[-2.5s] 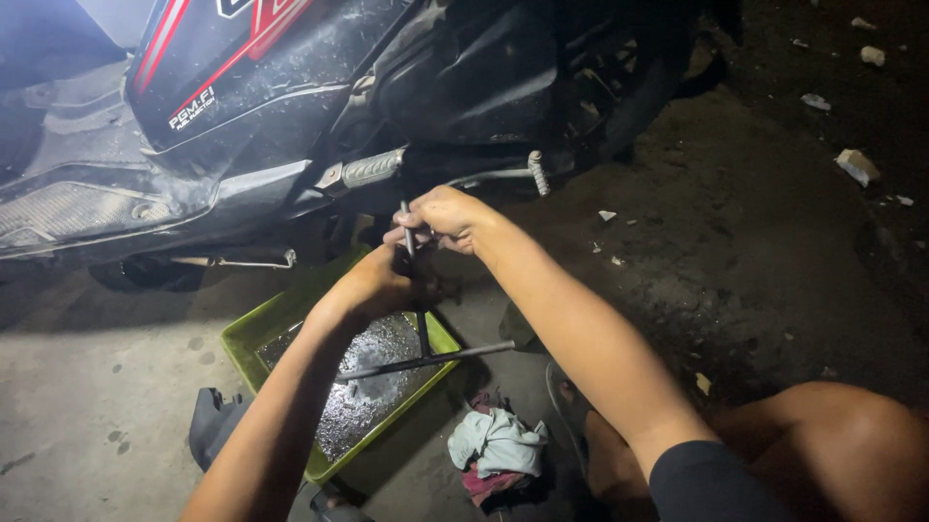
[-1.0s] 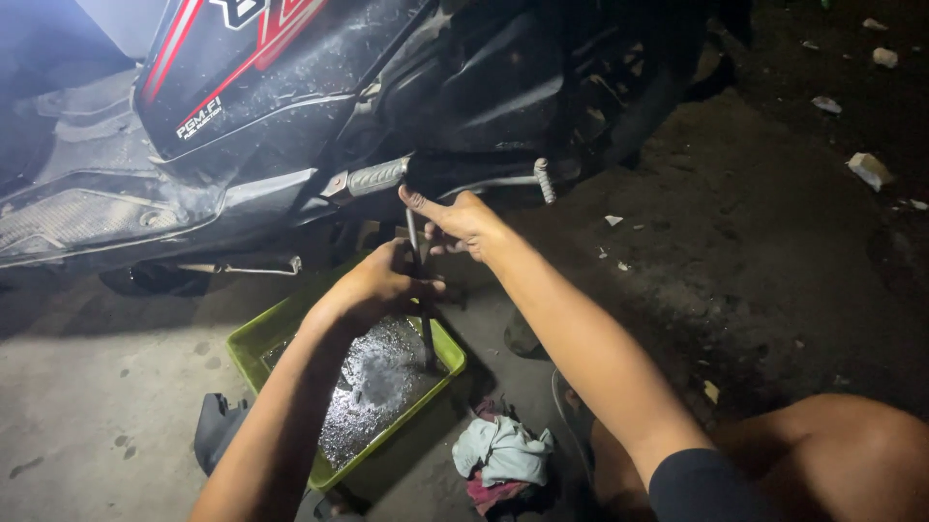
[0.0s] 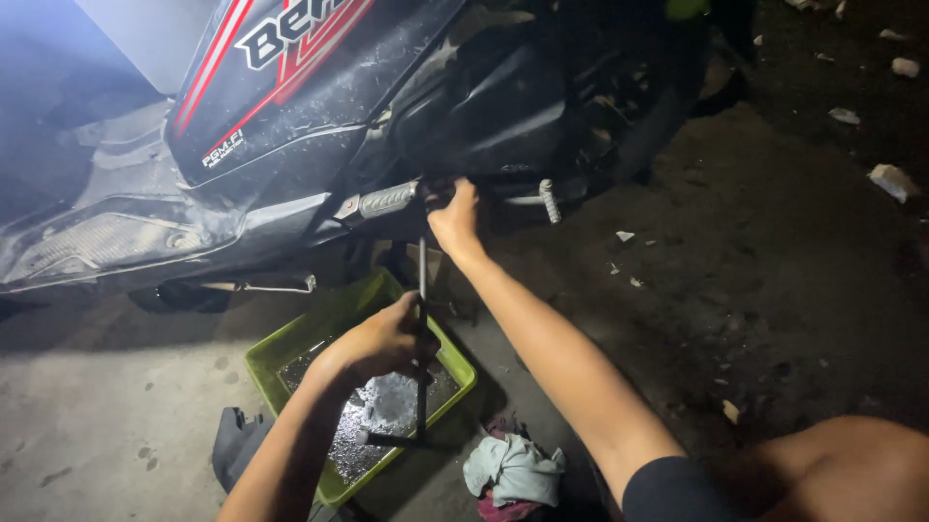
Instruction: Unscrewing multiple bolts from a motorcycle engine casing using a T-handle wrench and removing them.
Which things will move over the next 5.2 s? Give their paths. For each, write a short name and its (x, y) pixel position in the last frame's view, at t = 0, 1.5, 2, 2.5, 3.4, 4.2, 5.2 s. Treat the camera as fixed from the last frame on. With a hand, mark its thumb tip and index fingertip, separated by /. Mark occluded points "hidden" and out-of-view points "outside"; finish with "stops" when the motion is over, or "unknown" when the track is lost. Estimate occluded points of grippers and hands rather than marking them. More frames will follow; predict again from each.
metal T-handle wrench: (422, 331) (341, 345) (351, 336) (514, 346) (512, 317) (484, 305) (479, 298)
left hand: (446, 354)/(436, 306) (352, 362)/(357, 301) (359, 340)/(354, 301) (520, 348)/(497, 308) (504, 232)/(479, 205) (469, 203)/(444, 190) (461, 293)/(445, 274)
right hand: (430, 190)/(443, 184) (416, 380)/(418, 369) (445, 400)/(456, 386) (573, 397)/(564, 408) (603, 420)/(531, 362) (494, 333)/(486, 322) (486, 321)/(479, 313)

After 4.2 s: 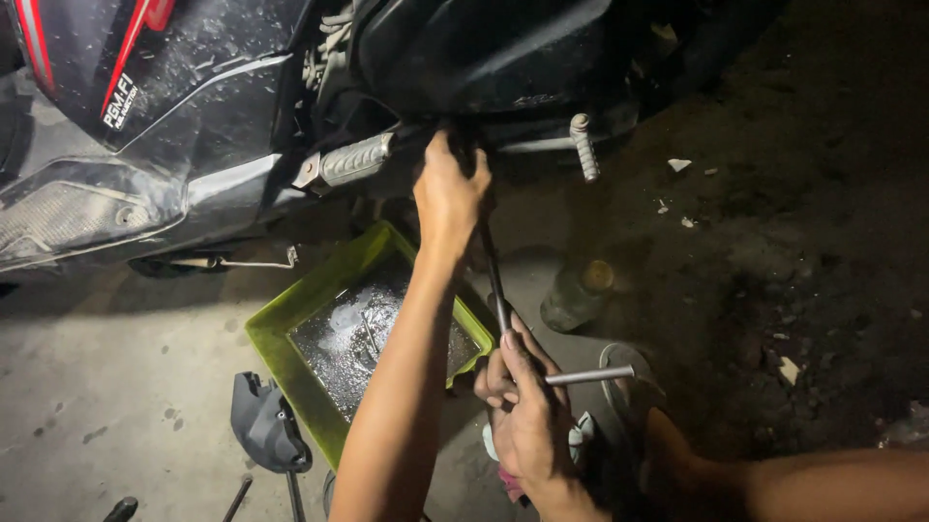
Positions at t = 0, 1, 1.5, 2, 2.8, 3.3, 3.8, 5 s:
metal T-handle wrench: (496, 290) (486, 292) (518, 300) (499, 288) (504, 264) (490, 262) (494, 270) (489, 258)
left hand: (477, 151)/(445, 132) (456, 302)/(440, 263) (516, 370)/(509, 356) (524, 308)/(503, 366) (531, 312)/(522, 351) (559, 286)/(569, 305) (519, 284)/(532, 322) (524, 304)/(514, 291)
right hand: (506, 338)/(497, 317) (496, 323)/(487, 309) (597, 312)/(557, 283) (653, 308)/(636, 361) (625, 313)/(625, 355) (638, 310)/(611, 343) (502, 218)/(504, 228) (475, 227)/(477, 217)

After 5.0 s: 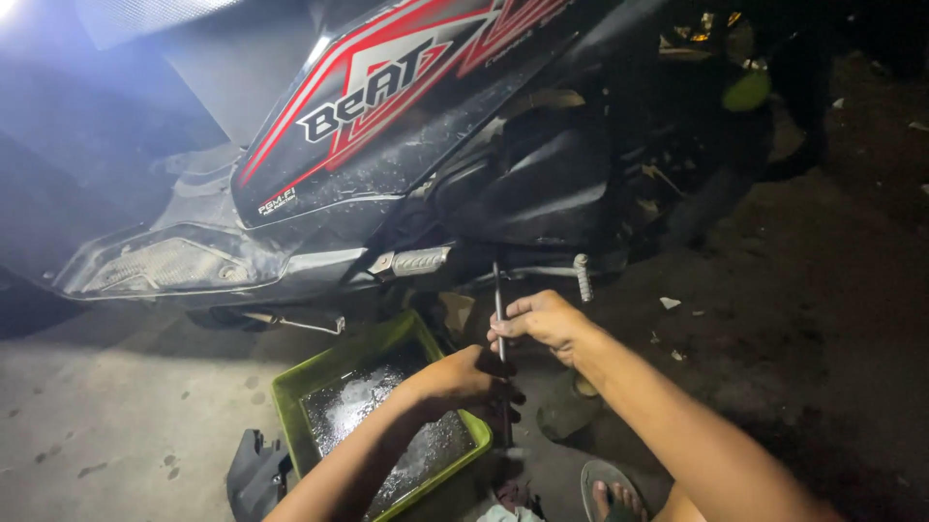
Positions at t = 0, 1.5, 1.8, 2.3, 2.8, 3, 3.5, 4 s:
left hand: (526, 392)/(518, 382) (527, 398)/(517, 379) (518, 403)/(517, 375) (522, 391)/(523, 371) (518, 391)/(515, 379) (522, 389)/(516, 373) (527, 376)/(517, 366) (524, 364)/(516, 351)
right hand: (494, 327)/(496, 319) (468, 309)/(494, 311) (489, 320)/(482, 311) (480, 310)/(486, 307) (469, 307)/(493, 303) (480, 307)/(481, 307) (470, 295)/(493, 297) (478, 293)/(509, 292)

